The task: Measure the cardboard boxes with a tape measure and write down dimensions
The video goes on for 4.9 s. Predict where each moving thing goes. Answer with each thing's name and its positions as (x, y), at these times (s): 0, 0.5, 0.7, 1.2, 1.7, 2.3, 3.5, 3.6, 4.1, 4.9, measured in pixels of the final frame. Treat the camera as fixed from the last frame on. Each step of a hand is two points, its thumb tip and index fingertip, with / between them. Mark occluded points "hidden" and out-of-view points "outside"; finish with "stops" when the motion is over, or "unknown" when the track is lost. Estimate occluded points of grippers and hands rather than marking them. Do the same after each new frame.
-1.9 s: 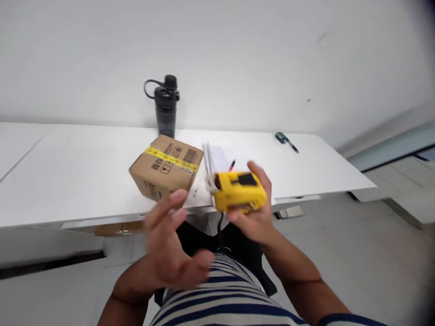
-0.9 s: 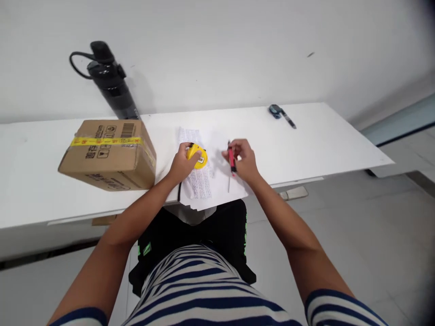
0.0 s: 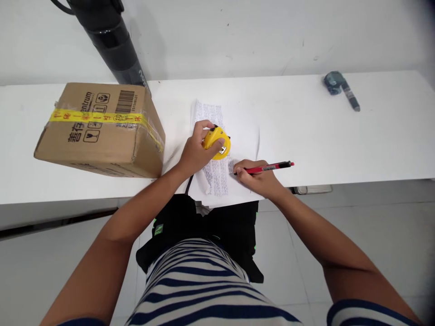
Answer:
yellow tape measure: (217, 143) (218, 147) (217, 146) (217, 146) (218, 146) (217, 145) hidden hidden (228, 128) (169, 128)
red and black pen: (265, 168) (264, 166) (264, 166) (264, 164) (266, 165) (267, 165) (202, 153) stops
left hand: (222, 142)/(214, 130) (224, 144)/(218, 131) (224, 145)/(220, 131) (223, 145)/(213, 125) (221, 141)/(222, 125) (220, 139)/(221, 125) unknown

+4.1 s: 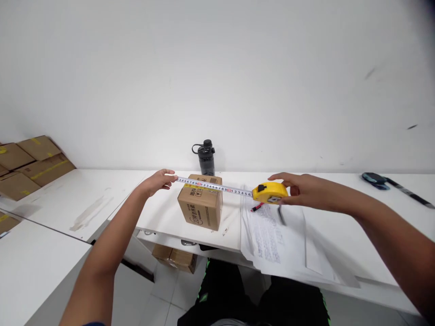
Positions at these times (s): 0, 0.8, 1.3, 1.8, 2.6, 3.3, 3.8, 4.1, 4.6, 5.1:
yellow tape measure: (270, 193) (241, 190) (198, 211) (211, 210) (233, 184) (177, 186) (232, 188) (234, 187) (224, 188) (222, 188)
small cardboard box with yellow tape: (201, 202) (201, 202) (201, 202) (201, 202) (184, 195) (192, 205) stops
left hand: (181, 179)/(177, 179) (193, 178)/(188, 182) (220, 174)/(216, 179) (214, 166)/(211, 170) (160, 184)/(162, 175) (163, 185)/(166, 201) (164, 188)/(156, 197) (168, 193)/(160, 202) (176, 194)/(175, 200) (177, 194)/(178, 199)
right hand: (276, 199)/(268, 186) (246, 198)/(240, 176) (186, 220)/(193, 202) (204, 216)/(207, 197) (234, 180)/(233, 173) (174, 197)/(171, 181) (231, 195)/(227, 178) (233, 192)/(228, 174) (223, 194)/(216, 177) (219, 195)/(214, 178)

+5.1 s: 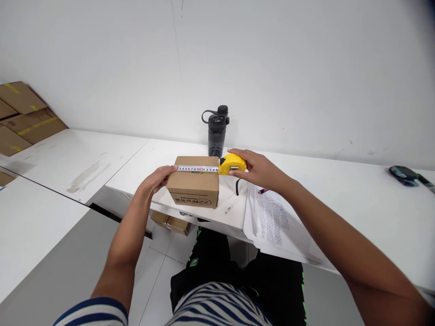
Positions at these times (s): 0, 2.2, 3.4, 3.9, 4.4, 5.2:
yellow tape measure: (232, 165) (214, 157) (213, 155) (202, 155) (195, 159) (181, 168)
red and black pen: (264, 190) (337, 229) (338, 231) (338, 230) (338, 229) (341, 227)
left hand: (179, 167)/(179, 172) (178, 162)/(173, 165) stops
right hand: (230, 172)/(225, 153) (307, 213)/(319, 235) (305, 216)/(311, 235) (305, 216)/(319, 236) (305, 217)/(317, 237) (308, 215)/(331, 234)

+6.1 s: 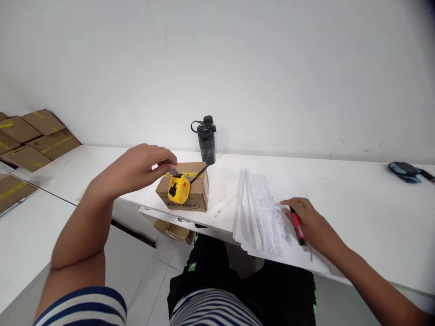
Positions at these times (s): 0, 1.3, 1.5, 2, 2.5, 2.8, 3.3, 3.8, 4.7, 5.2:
yellow tape measure: (179, 188) (227, 158) (257, 146) (217, 170) (219, 172) (220, 172) (200, 199) (189, 200) (192, 198) (194, 199)
red and black pen: (297, 226) (264, 200) stops
left hand: (171, 166)/(173, 167) (159, 158)/(156, 164) (152, 162)/(149, 168) (171, 174)/(169, 175) (172, 174)/(172, 176) (172, 174)/(168, 182) (172, 154)/(169, 162) (196, 160)/(194, 169) (197, 162)/(195, 170) (199, 163)/(195, 172)
right hand: (284, 211)/(278, 204) (231, 151)/(225, 148) (261, 134)/(251, 128) (219, 166)/(211, 163) (223, 167)/(216, 166) (219, 177)/(211, 165) (190, 204)/(187, 185) (179, 216)/(183, 185) (182, 212)/(181, 179) (182, 209)/(183, 179)

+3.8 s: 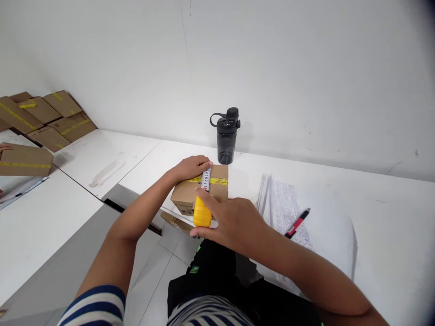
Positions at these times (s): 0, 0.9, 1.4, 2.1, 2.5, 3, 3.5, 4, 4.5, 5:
yellow tape measure: (203, 210) (206, 209) (209, 211) (215, 180) (245, 150) (259, 144) (236, 158) (336, 166) (276, 178) (205, 204)
left hand: (213, 162)/(209, 170) (215, 164)/(211, 172) (217, 165)/(211, 174) (202, 116)/(200, 126) outside/(264, 56) (331, 34)/(299, 59) (210, 66)/(199, 78) (234, 213)/(228, 172) (184, 186)/(177, 169) (194, 209)/(186, 207)
right hand: (191, 232)/(197, 192) (194, 227)/(196, 190) (195, 224)/(199, 190) (217, 193)/(202, 182) (218, 184)/(262, 157) (269, 141)/(271, 135) (237, 153)/(243, 144) (318, 176)/(332, 149) (266, 184)/(286, 158) (197, 229)/(202, 192)

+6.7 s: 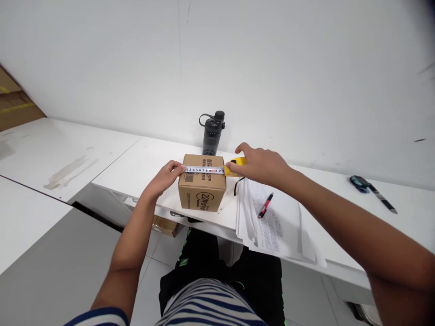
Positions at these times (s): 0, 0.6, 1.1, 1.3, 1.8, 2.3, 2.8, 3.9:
yellow tape measure: (236, 167) (266, 153) (283, 198) (283, 197) (264, 186) stops
red and black pen: (265, 206) (265, 206) (276, 201) (281, 199) (294, 193) (316, 238) stops
left hand: (185, 166)/(183, 170) (168, 164)/(171, 167) (281, 213)/(269, 179) (285, 199)/(288, 182) (263, 186)/(268, 179) stops
right hand: (229, 163)/(238, 155) (259, 151)/(270, 141) (305, 197)/(282, 180) (301, 194)/(284, 188) (307, 199)/(300, 195) (293, 218)/(299, 235) (289, 220)/(298, 238) (292, 221)/(306, 239)

